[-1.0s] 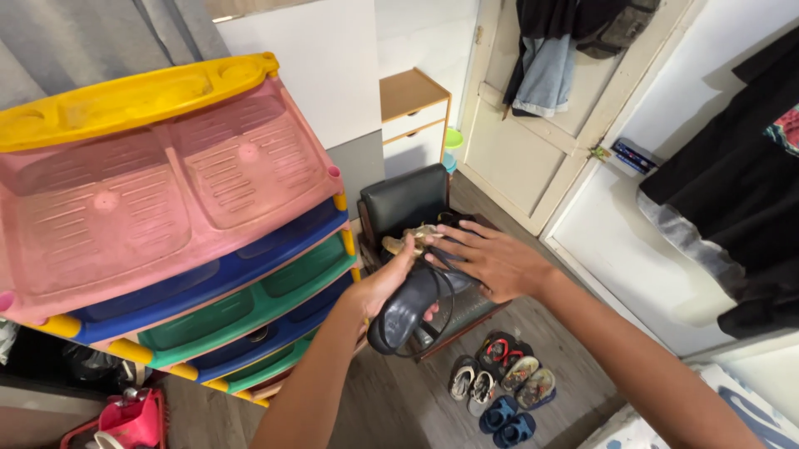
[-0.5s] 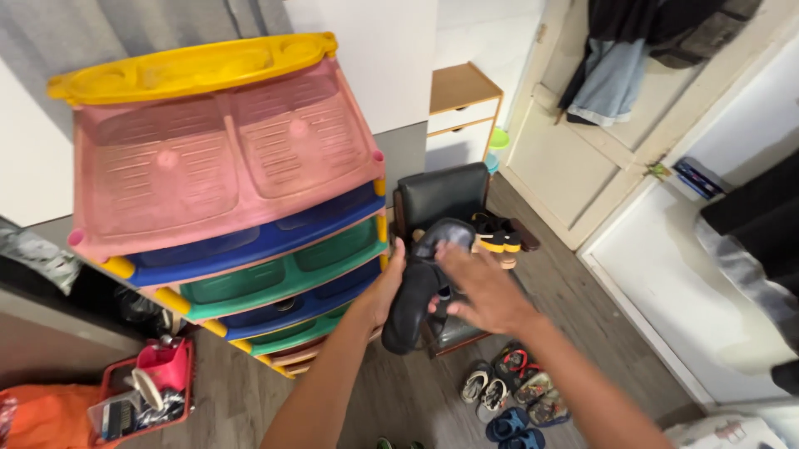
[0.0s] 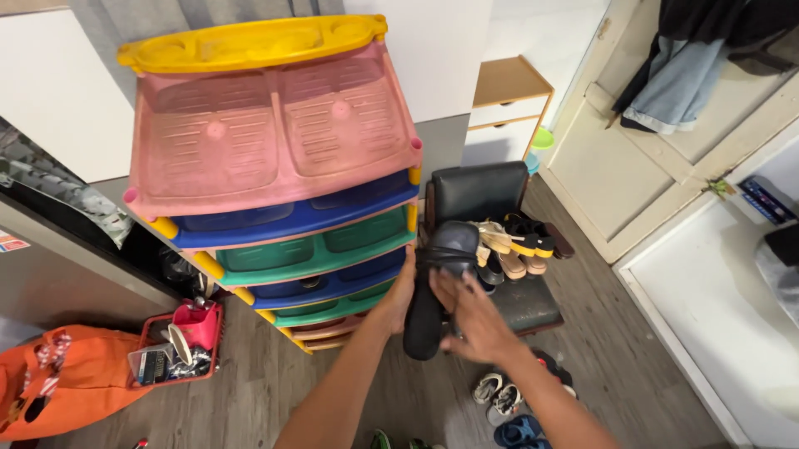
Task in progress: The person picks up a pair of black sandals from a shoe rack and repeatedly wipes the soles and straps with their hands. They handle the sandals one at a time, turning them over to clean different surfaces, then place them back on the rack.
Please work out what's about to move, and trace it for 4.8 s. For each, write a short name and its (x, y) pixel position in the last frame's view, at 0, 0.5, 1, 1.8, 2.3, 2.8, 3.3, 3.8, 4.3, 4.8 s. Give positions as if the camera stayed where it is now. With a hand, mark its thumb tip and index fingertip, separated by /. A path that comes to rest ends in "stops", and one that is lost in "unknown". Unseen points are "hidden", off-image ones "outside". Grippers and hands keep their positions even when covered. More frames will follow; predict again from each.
black strappy sandal: (438, 287) (429, 243) (456, 203) (451, 207) (446, 194) (424, 188) (433, 199) (436, 197) (446, 208) (447, 237)
left hand: (407, 247)/(450, 273) (385, 220)/(441, 229) (415, 193)/(462, 198) (417, 198)/(455, 199) (419, 207)/(464, 207) (385, 183)/(438, 184) (395, 200)/(455, 201) (396, 200)/(449, 196) (411, 208)/(460, 220) (427, 197)/(465, 238)
right hand: (439, 344)/(439, 282) (465, 327)/(470, 291) (421, 312)/(452, 245) (455, 279)/(482, 240) (410, 286)/(450, 232) (432, 339)/(454, 297) (406, 295)/(441, 235) (417, 286)/(450, 246) (401, 283)/(440, 233) (474, 280)/(483, 264)

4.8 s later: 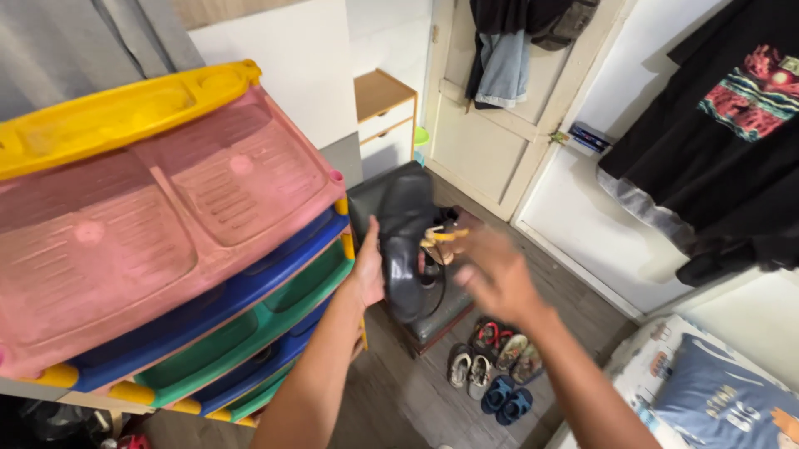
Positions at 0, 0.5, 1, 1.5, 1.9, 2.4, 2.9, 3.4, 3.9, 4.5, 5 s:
black strappy sandal: (404, 247) (410, 289) (387, 295) (363, 328) (292, 377) (221, 377) (235, 367) (248, 357) hidden hidden (248, 360)
left hand: (372, 216)/(420, 242) (398, 246)/(424, 290) (346, 280)/(394, 280) (321, 327)/(343, 327) (164, 357)/(123, 377) (114, 365)/(67, 353) (103, 379)/(54, 350) (197, 402)/(180, 401) (231, 367)/(221, 364) (232, 370)/(212, 366) (233, 381)/(212, 365)
right hand: (454, 275)/(450, 258) (460, 282)/(457, 225) (421, 328)/(431, 294) (383, 366)/(389, 329) (311, 414)/(318, 378) (218, 398)/(236, 361) (192, 383)/(203, 361) (256, 352)/(267, 326) (252, 355)/(256, 342) (252, 357)/(262, 341) (260, 365)/(267, 341)

